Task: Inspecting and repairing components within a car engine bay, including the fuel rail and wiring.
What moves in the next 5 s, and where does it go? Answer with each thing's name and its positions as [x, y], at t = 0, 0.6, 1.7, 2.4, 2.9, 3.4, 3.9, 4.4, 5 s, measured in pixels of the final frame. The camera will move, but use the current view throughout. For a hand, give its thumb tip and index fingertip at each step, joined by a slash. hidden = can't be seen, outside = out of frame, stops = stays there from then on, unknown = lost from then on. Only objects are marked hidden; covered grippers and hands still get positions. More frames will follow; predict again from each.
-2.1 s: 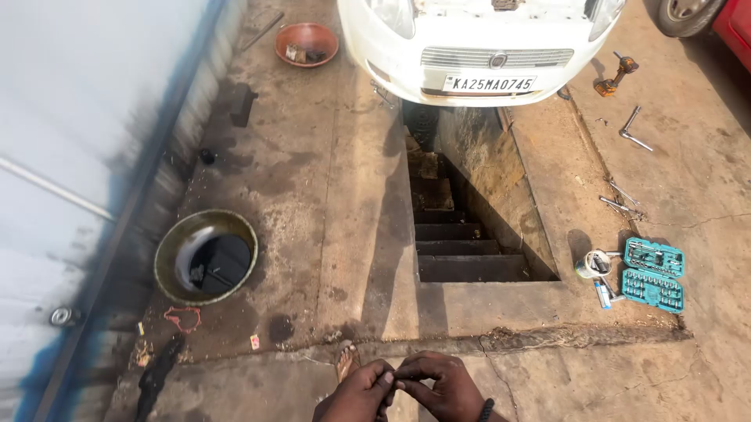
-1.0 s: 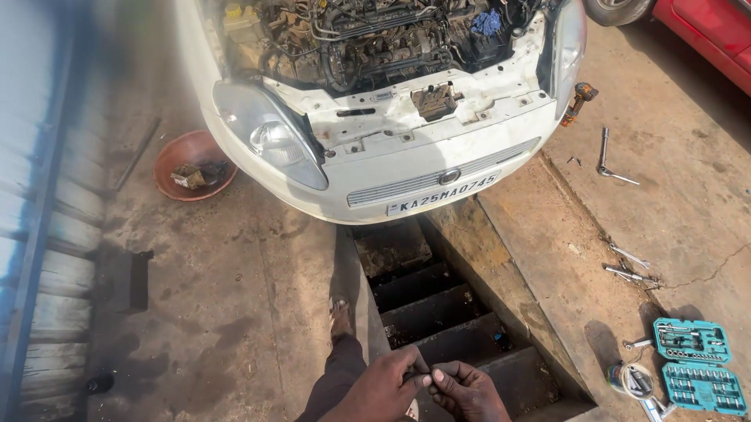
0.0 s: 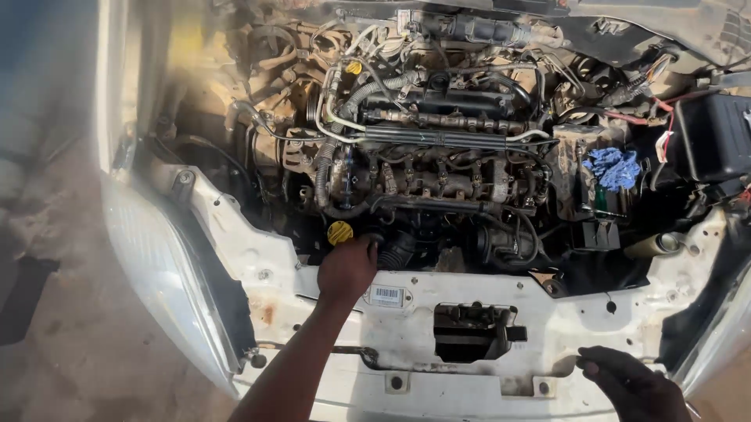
left hand: [373, 247]/[367, 246] [387, 210]/[383, 206] [437, 153]/[430, 134] [435, 155]/[429, 139] [435, 151]/[429, 136] [433, 150]/[427, 135] [452, 151]/[443, 135] [478, 169]/[476, 165] [466, 156]/[460, 159]
right hand: [590, 368]/[589, 357] [510, 139]/[508, 129] [471, 138]/[450, 119] [467, 120]/[433, 109] [468, 123]/[430, 110] [462, 123]/[427, 110] [467, 131]/[434, 121] [457, 138]/[427, 126] [458, 141]/[425, 123]

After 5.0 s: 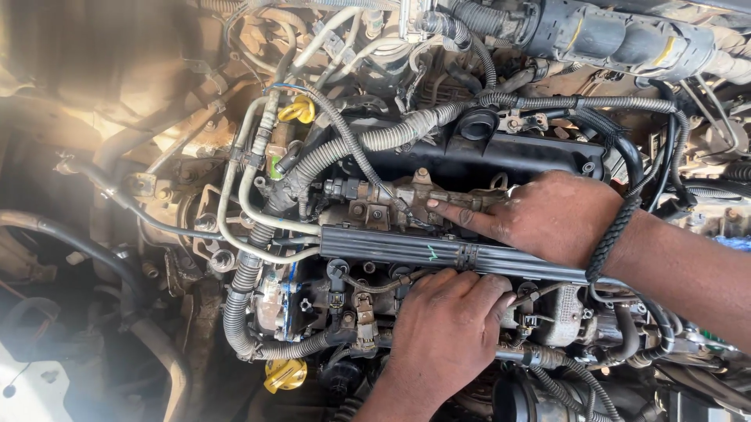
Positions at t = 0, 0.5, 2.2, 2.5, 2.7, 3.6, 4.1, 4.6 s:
black-handled socket driver: hidden hidden outside [578, 225] [566, 229] [529, 244] [527, 236] [530, 245]
left hand: [509, 301]/[496, 297] [505, 301]/[506, 289] [475, 292]/[476, 256] [469, 293]/[473, 256] [471, 292]/[474, 256] [554, 291]/[525, 235] [556, 267]/[534, 213] [524, 257]/[525, 226]
right hand: [493, 249]/[433, 202] [577, 229]/[560, 157] [737, 297]/outside [586, 236]/[597, 201] [570, 243]/[581, 205] [499, 246]/[522, 227] [504, 258]/[511, 235] [505, 259]/[501, 232]

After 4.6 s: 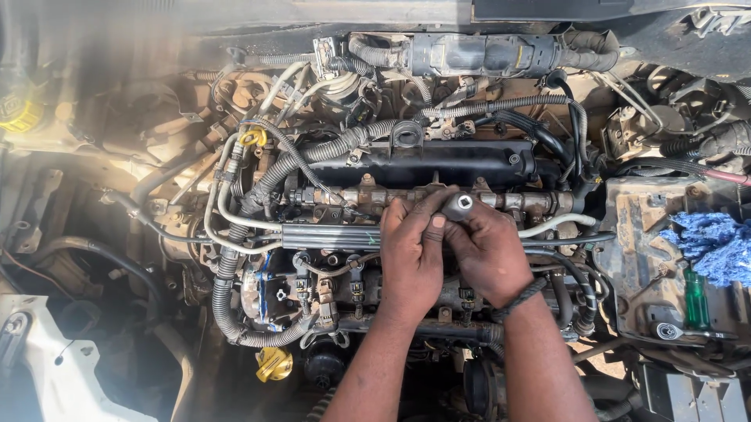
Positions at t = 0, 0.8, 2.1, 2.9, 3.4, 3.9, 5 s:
left hand: [446, 216]/[445, 192] [461, 221]/[445, 200] [461, 227]/[450, 192] [465, 228]/[450, 195] [457, 222]/[447, 196] [468, 228]/[456, 195] [465, 227]/[460, 194]
right hand: [442, 226]/[435, 203] [432, 221]/[443, 208] [433, 227]/[441, 218] [439, 230]/[432, 211] [438, 230]/[434, 208] [436, 235]/[436, 213] [443, 226]/[440, 214]

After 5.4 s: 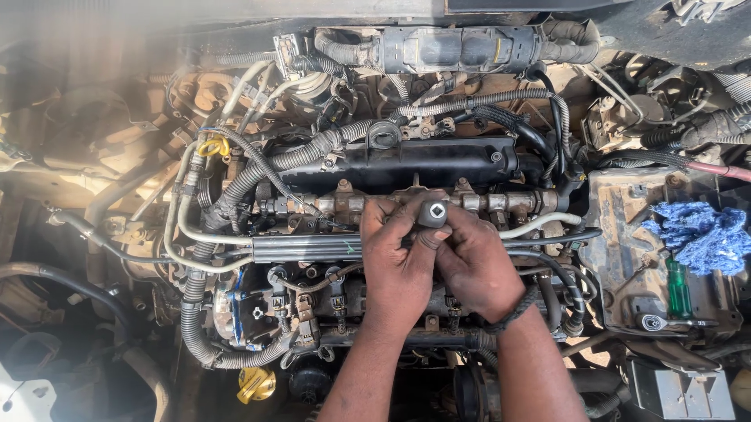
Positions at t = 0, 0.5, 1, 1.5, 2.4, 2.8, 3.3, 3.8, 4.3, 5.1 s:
black-handled socket driver: [431, 216] [433, 210] [437, 208] [453, 212] [453, 213] [472, 256] [462, 253] [378, 267] [421, 217] [396, 201]
left hand: [453, 234]/[440, 200] [448, 228]/[427, 199] [445, 227]/[423, 195] [278, 241]/[267, 221] [277, 241]/[261, 223] [276, 245]/[256, 238] [266, 248]/[259, 233] [227, 234]/[313, 205] [303, 268]/[313, 216] [302, 271]/[303, 209]
right hand: [426, 235]/[422, 217] [424, 223]/[433, 213] [429, 219]/[426, 208] [429, 221]/[429, 204] [429, 214]/[440, 201] [473, 277]/[477, 226] [472, 273]/[460, 218] [344, 272]/[343, 250] [455, 209]/[430, 217] [367, 236]/[359, 219]

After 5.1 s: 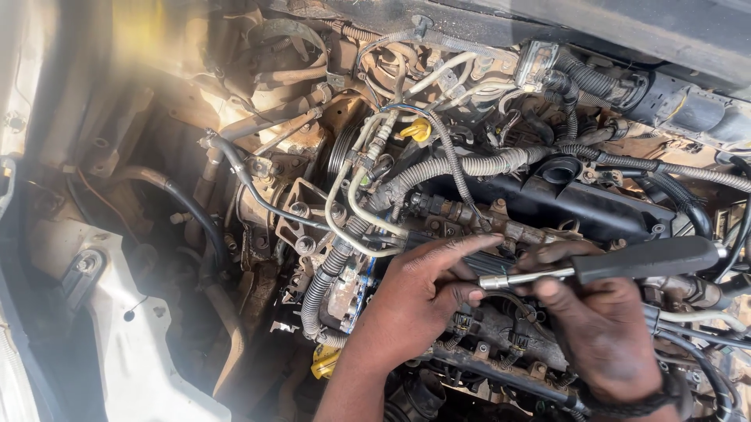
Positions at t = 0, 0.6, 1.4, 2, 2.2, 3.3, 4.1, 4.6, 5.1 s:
black-handled socket driver: [610, 265] [630, 268] [500, 210] [528, 217] [531, 224] [531, 231] [528, 230] [511, 232] hidden
left hand: [466, 293]/[497, 235] [470, 276]/[462, 208] [419, 273]/[433, 225] [436, 271]/[439, 229] [438, 272]/[443, 225] [497, 262]/[478, 208] [496, 277]/[481, 213] [448, 279]/[447, 228] [450, 278]/[448, 226]
right hand: [554, 285]/[548, 264] [503, 270]/[489, 258] [476, 238]/[462, 225] [476, 241]/[471, 227] [478, 244]/[472, 229] [496, 240]/[483, 221] [529, 254]/[560, 244] [530, 250]/[545, 246] [505, 219]/[508, 210]

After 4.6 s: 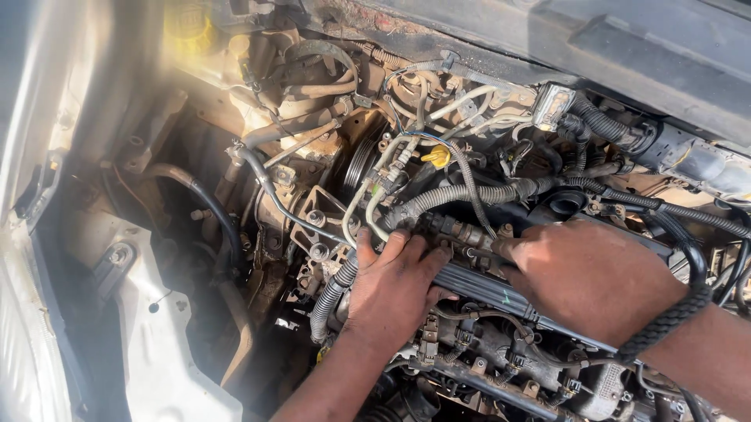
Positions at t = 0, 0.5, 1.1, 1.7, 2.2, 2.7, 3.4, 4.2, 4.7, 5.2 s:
left hand: [440, 296]/[444, 248] [442, 296]/[444, 247] outside outside outside outside outside outside stops
right hand: [517, 279]/[532, 275] [497, 247]/[500, 239] [485, 253]/[484, 247] [464, 250]/[473, 247] [475, 242]/[482, 238] [487, 248]/[489, 239] [475, 245]/[474, 241] [478, 237]/[485, 235] [461, 268]/[472, 246] [476, 250]/[489, 241]

